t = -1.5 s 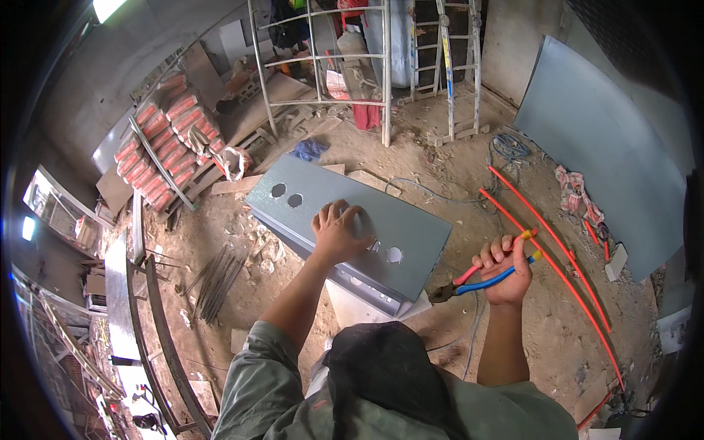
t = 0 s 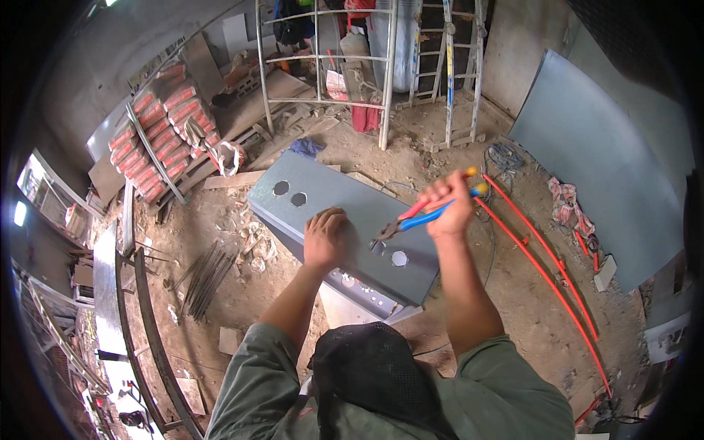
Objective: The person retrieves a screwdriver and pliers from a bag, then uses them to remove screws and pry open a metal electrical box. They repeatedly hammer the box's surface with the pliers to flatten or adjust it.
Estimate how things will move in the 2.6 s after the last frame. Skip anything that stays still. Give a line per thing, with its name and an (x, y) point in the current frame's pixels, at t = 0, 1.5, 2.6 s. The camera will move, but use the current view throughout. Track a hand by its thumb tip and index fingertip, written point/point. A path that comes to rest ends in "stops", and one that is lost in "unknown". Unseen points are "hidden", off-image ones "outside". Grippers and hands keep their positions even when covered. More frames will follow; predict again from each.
pliers with red and blue handles: (424, 213) (403, 223) (435, 203)
right hand: (454, 171)/(447, 186) (412, 188)/(411, 195) (500, 183)/(478, 187)

